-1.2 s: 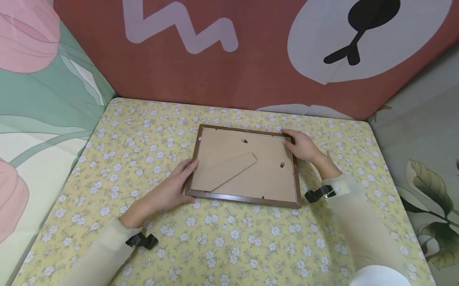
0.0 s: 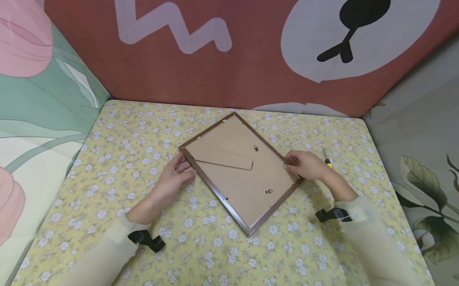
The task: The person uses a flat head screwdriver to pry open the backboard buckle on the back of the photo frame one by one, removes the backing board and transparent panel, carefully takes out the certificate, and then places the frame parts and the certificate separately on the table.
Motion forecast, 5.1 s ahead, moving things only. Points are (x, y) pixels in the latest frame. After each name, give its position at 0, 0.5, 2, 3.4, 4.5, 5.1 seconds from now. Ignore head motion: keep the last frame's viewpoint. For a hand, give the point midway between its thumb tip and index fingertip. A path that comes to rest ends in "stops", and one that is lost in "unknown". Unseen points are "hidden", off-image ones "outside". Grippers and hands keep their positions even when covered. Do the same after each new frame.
yellow-handled flat head screwdriver: (329, 164) (329, 164) (329, 164) (299, 142) (245, 126) (232, 130)
left hand: (189, 162) (206, 172) (204, 159) (204, 159) (211, 152) (210, 149)
right hand: (286, 164) (276, 156) (281, 169) (303, 138) (249, 120) (237, 124)

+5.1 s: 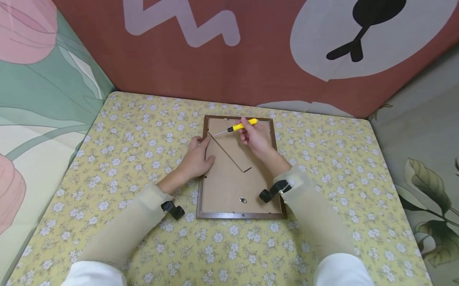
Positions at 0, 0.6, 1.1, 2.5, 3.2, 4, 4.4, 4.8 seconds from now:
yellow-handled flat head screwdriver: (237, 127) (238, 129) (237, 126) (234, 121) (232, 122) (222, 116) (210, 111) (227, 117)
right hand: (241, 120) (243, 122) (243, 119) (238, 115) (234, 117) (219, 115) (209, 111) (226, 114)

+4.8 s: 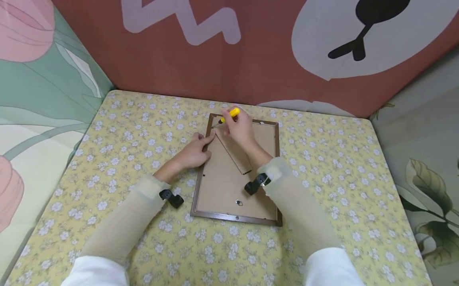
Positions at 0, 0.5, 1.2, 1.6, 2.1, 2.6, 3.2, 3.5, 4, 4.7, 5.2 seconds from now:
yellow-handled flat head screwdriver: (227, 117) (266, 126) (282, 143) (288, 137) (246, 160) (231, 170) (230, 171) (221, 163) (199, 155) (219, 160) (239, 155)
left hand: (215, 141) (206, 147) (204, 159) (204, 160) (205, 163) (205, 163) (205, 164) (205, 165) (208, 169) (205, 165) (205, 165)
right hand: (226, 113) (261, 125) (276, 148) (283, 136) (247, 157) (233, 168) (228, 170) (218, 163) (200, 159) (216, 160) (245, 156)

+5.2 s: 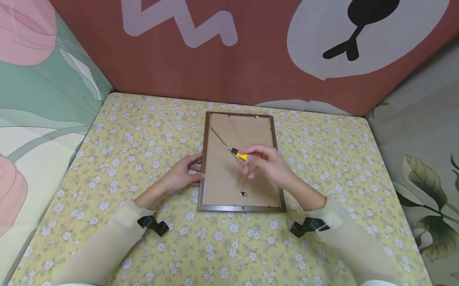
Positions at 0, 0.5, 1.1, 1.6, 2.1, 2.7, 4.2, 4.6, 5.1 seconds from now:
yellow-handled flat head screwdriver: (238, 154) (280, 152) (331, 162) (347, 179) (342, 190) (343, 196) hidden hidden hidden
brown wooden photo frame: (241, 160) (241, 160) (242, 160) (242, 160) (241, 161) (241, 160) (237, 162) (241, 171) (240, 173)
tan backing board with stand: (241, 160) (241, 160) (242, 160) (242, 160) (241, 160) (241, 160) (237, 162) (241, 171) (240, 173)
left hand: (205, 165) (205, 165) (205, 165) (205, 165) (205, 165) (205, 163) (200, 168) (191, 169) (189, 182)
right hand: (244, 155) (284, 155) (334, 161) (350, 179) (346, 192) (346, 193) (275, 127) (290, 145) (289, 146)

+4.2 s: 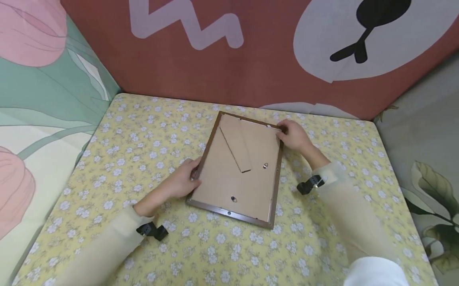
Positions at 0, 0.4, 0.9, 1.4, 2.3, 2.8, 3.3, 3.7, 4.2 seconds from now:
brown wooden photo frame: (240, 164) (244, 173) (244, 175) (243, 176) (244, 184) (242, 194) stops
tan backing board with stand: (240, 164) (244, 173) (244, 175) (243, 176) (244, 185) (242, 194) stops
left hand: (203, 169) (194, 170) (192, 183) (185, 162) (194, 163) (193, 168) stops
right hand: (280, 129) (295, 147) (295, 149) (298, 169) (297, 176) (296, 196) (297, 193) (297, 194) (278, 184)

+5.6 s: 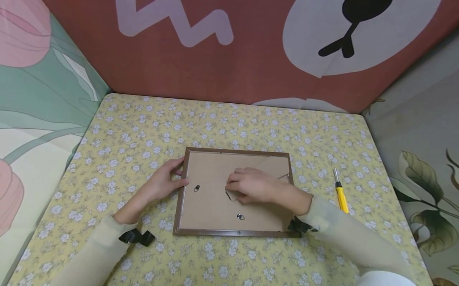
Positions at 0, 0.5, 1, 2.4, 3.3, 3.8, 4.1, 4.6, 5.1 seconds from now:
tan backing board with stand: (237, 191) (237, 190) (238, 187) (231, 193) (236, 195) (241, 195) (250, 177) (277, 142) (303, 128)
right hand: (234, 194) (235, 192) (236, 190) (227, 197) (230, 215) (237, 213) (251, 195) (281, 157) (306, 139)

